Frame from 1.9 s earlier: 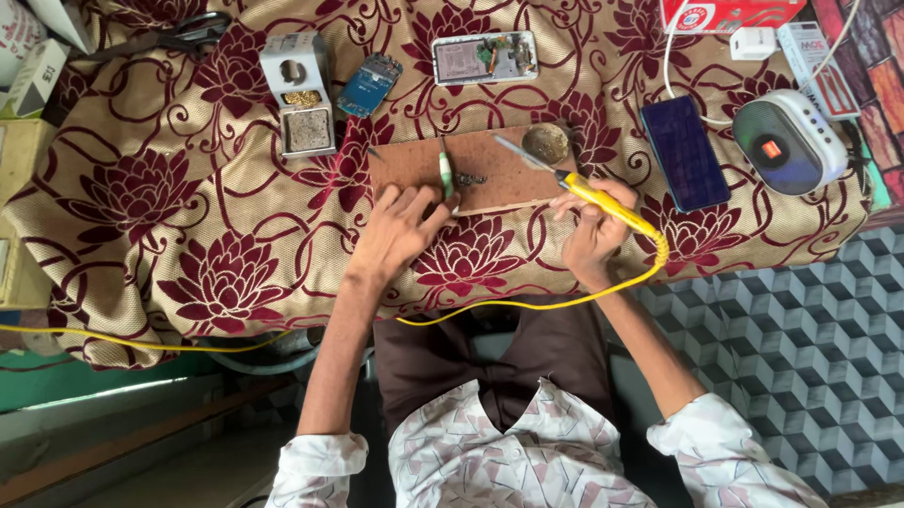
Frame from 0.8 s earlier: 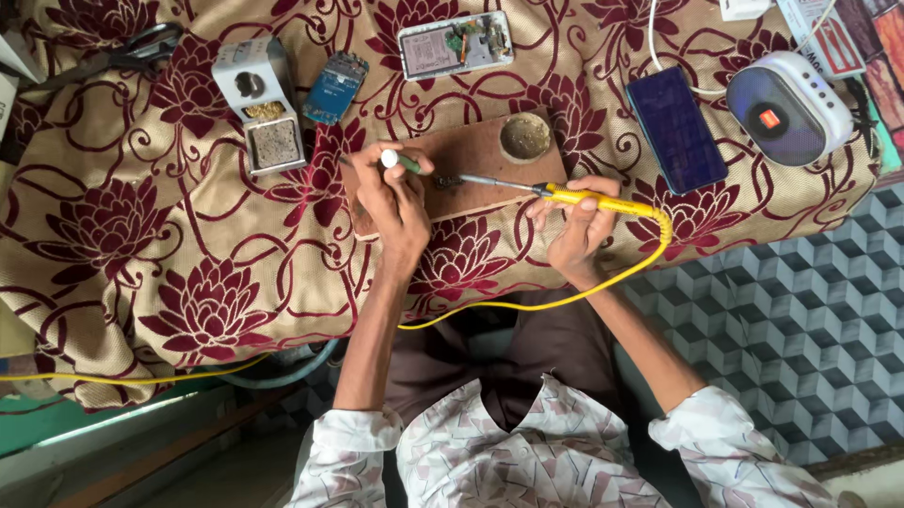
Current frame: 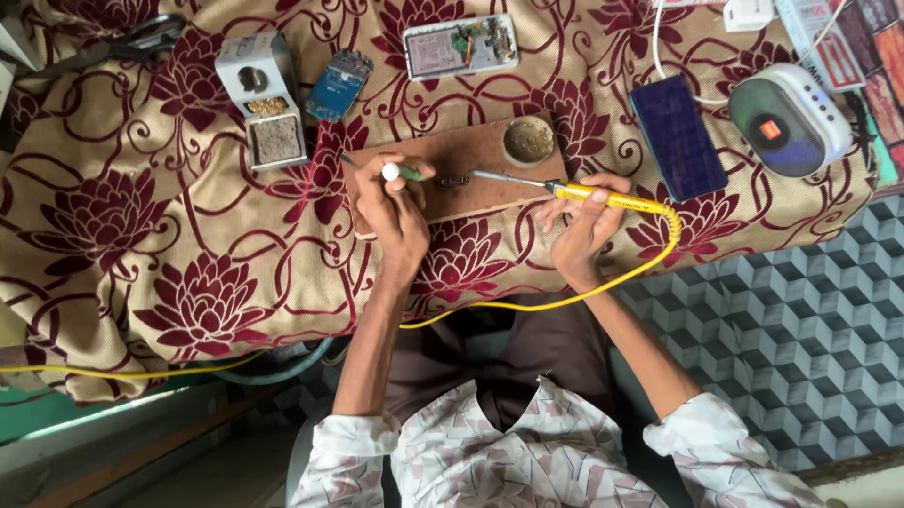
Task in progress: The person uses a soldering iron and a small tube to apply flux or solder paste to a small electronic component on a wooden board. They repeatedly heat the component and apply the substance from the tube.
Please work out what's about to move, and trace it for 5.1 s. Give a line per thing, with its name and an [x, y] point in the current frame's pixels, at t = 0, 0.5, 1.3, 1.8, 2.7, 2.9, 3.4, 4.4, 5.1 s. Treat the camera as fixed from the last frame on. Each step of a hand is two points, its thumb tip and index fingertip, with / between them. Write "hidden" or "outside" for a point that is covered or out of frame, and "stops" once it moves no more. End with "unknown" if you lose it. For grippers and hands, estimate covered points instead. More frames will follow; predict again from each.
left hand: [394, 175]/[400, 160] [386, 174]/[390, 159] [397, 177]/[405, 163] [409, 175]/[405, 144] [412, 166]/[380, 125] [418, 169]/[390, 129] [410, 170]/[391, 132] [401, 183]/[389, 138] [408, 171]/[393, 134]
right hand: [604, 191]/[588, 182] [601, 195]/[585, 183] [590, 191]/[578, 179] [587, 186]/[579, 183] [581, 189]/[580, 195] [575, 196]/[575, 198] [571, 192]/[571, 195] [575, 196]/[573, 197] [594, 197]/[584, 191]

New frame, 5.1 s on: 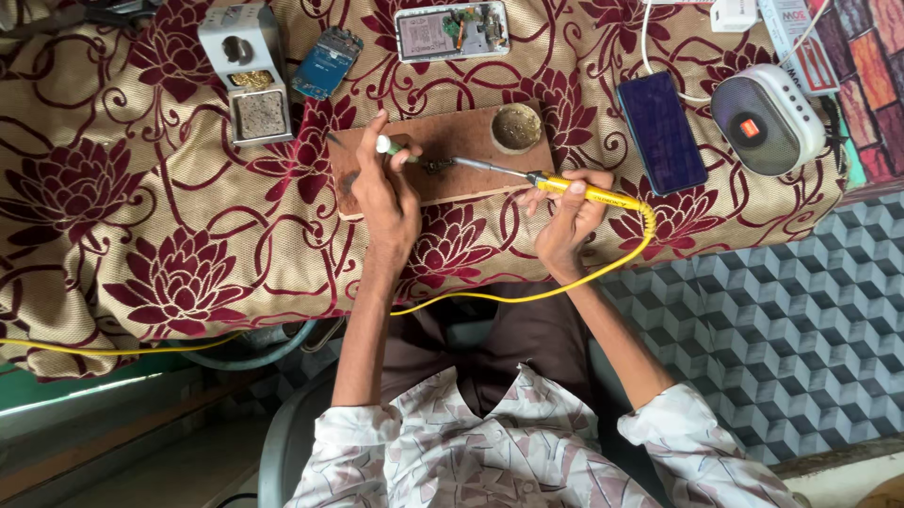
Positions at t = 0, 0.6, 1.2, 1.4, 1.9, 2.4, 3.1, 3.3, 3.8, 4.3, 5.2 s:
yellow soldering iron: [551, 183] [545, 183] [545, 186] [546, 185] [538, 182] [539, 185] [600, 164] [594, 167] [606, 165] [544, 177] [541, 181]
green tube-like tool with white cap: [394, 148] [396, 150] [401, 150] [403, 151] [404, 151] [409, 153] [409, 157] [410, 157] [412, 161] [401, 153] [406, 153]
left hand: [392, 152]/[378, 112] [390, 161]/[380, 115] [401, 151]/[386, 114] [404, 152]/[389, 115] [404, 153]/[392, 115] [406, 157]/[399, 119] [407, 165]/[400, 126] [404, 168]/[402, 125] [409, 166]/[406, 125] [399, 157]/[390, 121] [406, 153]/[395, 119]
right hand: [579, 182]/[569, 177] [569, 183]/[559, 178] [568, 183]/[561, 180] [566, 184]/[561, 178] [558, 185]/[551, 176] [559, 184]/[553, 177] [634, 173]/[625, 166] [625, 170]/[615, 167] [644, 168]/[632, 161] [575, 176]/[559, 170] [571, 175]/[559, 176]

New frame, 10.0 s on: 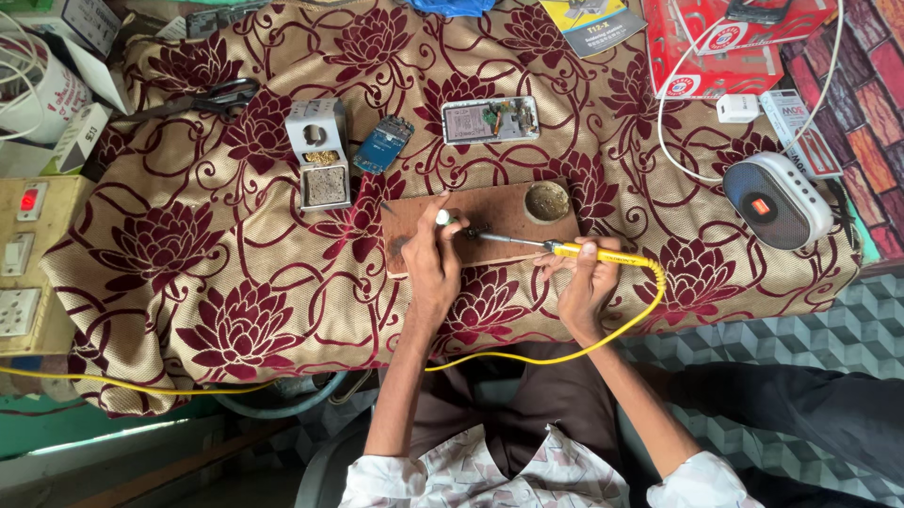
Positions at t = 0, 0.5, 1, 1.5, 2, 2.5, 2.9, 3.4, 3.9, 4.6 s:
yellow soldering iron: [566, 248] [586, 243] [575, 245] [573, 244] [573, 249] [575, 245] [581, 244] [576, 244] [577, 255] [582, 252]
left hand: [444, 225]/[443, 191] [443, 227]/[442, 193] [442, 227]/[441, 193] [445, 226]/[446, 193] [447, 222]/[443, 195] [442, 222]/[439, 195] [437, 217]/[428, 193] [432, 217]/[432, 200] [443, 227]/[440, 218] [442, 223]/[447, 218]
right hand: [588, 246]/[578, 244] [614, 237]/[598, 239] [599, 239]/[587, 244] [599, 239]/[586, 240] [598, 241]/[585, 242] [601, 240]/[588, 239] [610, 242]/[595, 238] [601, 238]/[588, 239] [608, 246]/[591, 247] [614, 244]/[598, 249]

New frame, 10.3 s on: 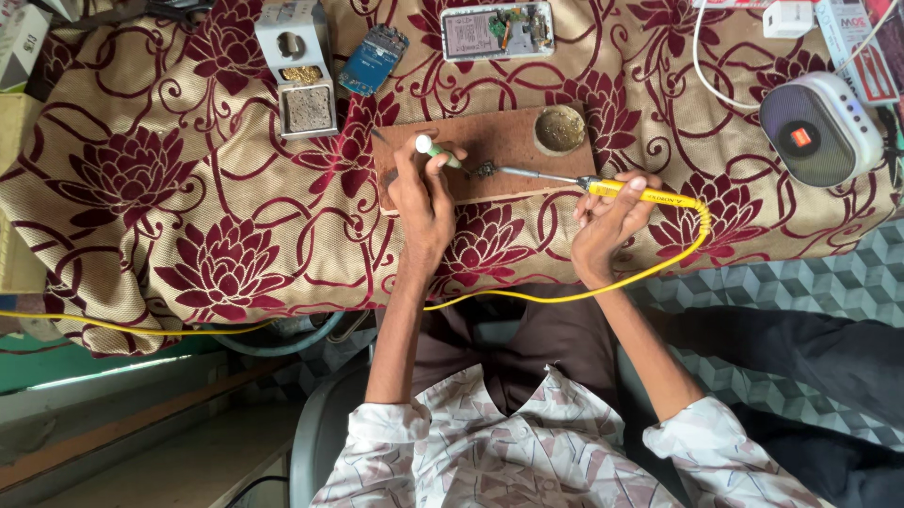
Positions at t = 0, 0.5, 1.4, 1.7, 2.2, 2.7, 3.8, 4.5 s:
yellow soldering iron: [602, 186] [600, 185] [601, 187] [602, 187] [646, 163] [629, 168] [604, 186] [603, 181]
right hand: [645, 180]/[621, 182] [643, 178]/[621, 180] [638, 178]/[620, 184] [639, 178]/[621, 184] [685, 171]/[675, 160] [653, 170]/[647, 160] [649, 190]/[622, 175] [644, 187]/[618, 174]

